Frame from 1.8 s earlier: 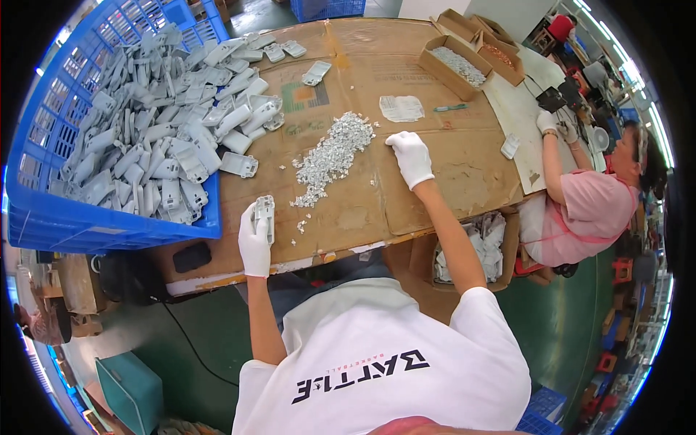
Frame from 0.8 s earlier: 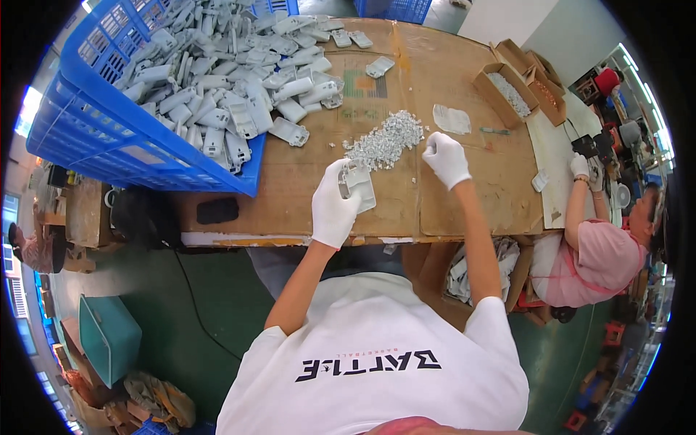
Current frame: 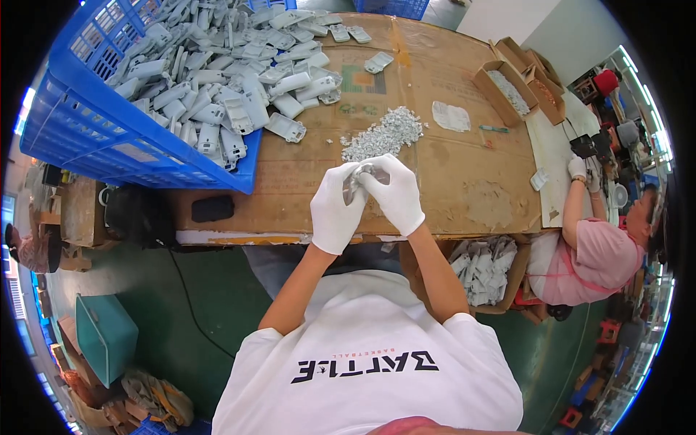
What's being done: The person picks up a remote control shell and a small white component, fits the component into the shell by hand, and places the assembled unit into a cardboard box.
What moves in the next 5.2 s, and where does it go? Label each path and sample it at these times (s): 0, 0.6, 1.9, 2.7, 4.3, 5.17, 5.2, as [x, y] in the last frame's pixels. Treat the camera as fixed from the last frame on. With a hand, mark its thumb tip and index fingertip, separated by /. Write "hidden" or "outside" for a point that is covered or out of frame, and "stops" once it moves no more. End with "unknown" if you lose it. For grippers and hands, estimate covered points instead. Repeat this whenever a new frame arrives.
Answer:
white remote control shell: [359, 183] [368, 190] [365, 183] [378, 186] [381, 179] [396, 181] [395, 180]
left hand: [360, 185]/[353, 164] [359, 183]/[359, 174] [367, 187]/[362, 170] [372, 194]/[371, 179] [372, 194]/[368, 177] [376, 196]/[375, 166] [376, 196]/[374, 165]
right hand: [361, 178]/[363, 168] [368, 183]/[369, 173] [368, 179]/[365, 176] [378, 185]/[375, 184] [383, 208]/[400, 186] [381, 220]/[392, 208] [380, 220]/[391, 209]

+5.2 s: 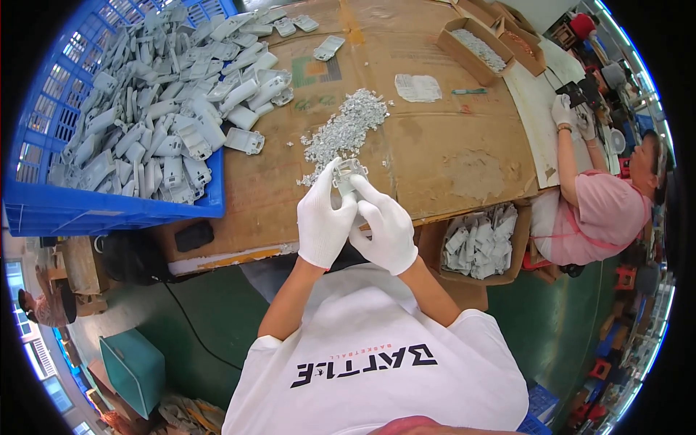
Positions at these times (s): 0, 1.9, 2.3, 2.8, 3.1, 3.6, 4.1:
white remote control shell: [349, 183] [524, 132] stops
white remote control shell: [245, 141] [257, 143] [260, 160] [293, 187] [306, 187] [309, 186] [312, 194]
small white component: hidden hidden hidden [370, 142] [346, 147] [316, 164] [319, 171]
left hand: [346, 194]/[339, 162] [259, 152]/[257, 136] [275, 160]/[259, 150] [293, 180]/[287, 155] [308, 182]/[297, 154] [314, 179]/[304, 156] [315, 181]/[314, 168]
right hand: [356, 218]/[363, 206] [521, 136]/[527, 131] [367, 155]/[363, 152] [377, 152]/[376, 150] [351, 150]/[348, 144] [320, 167]/[321, 160] [324, 176]/[323, 167]

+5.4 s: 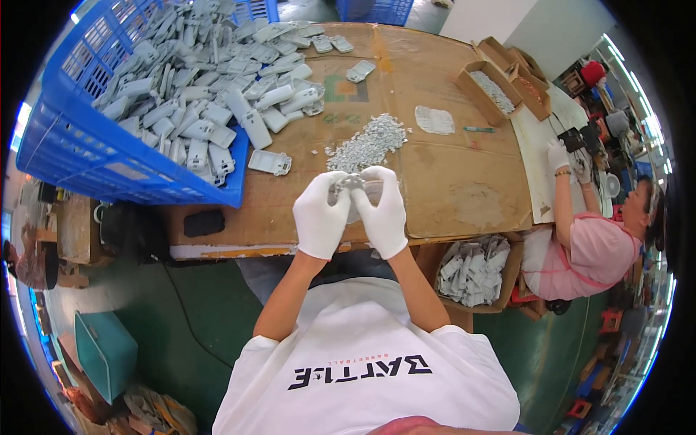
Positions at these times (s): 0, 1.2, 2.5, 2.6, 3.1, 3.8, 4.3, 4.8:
white remote control shell: [351, 196] [512, 163] [512, 163] [512, 163] [512, 163] [512, 163] [512, 163] hidden
white remote control shell: [270, 163] [286, 179] [344, 189] [348, 188] [354, 192] [356, 189] [352, 191] [352, 177]
left hand: [343, 188]/[342, 175] [286, 176]/[279, 173] [343, 186]/[341, 160] [346, 191]/[347, 164] [350, 193]/[354, 170] [352, 193]/[355, 166] [349, 196]/[350, 168] [352, 184]/[342, 163]
right hand: [357, 192]/[364, 179] [413, 130]/[413, 126] [349, 172]/[349, 157] [351, 182]/[343, 170] [360, 183]/[356, 173] [355, 182]/[352, 175] [363, 191]/[364, 173] [370, 209]/[368, 201]

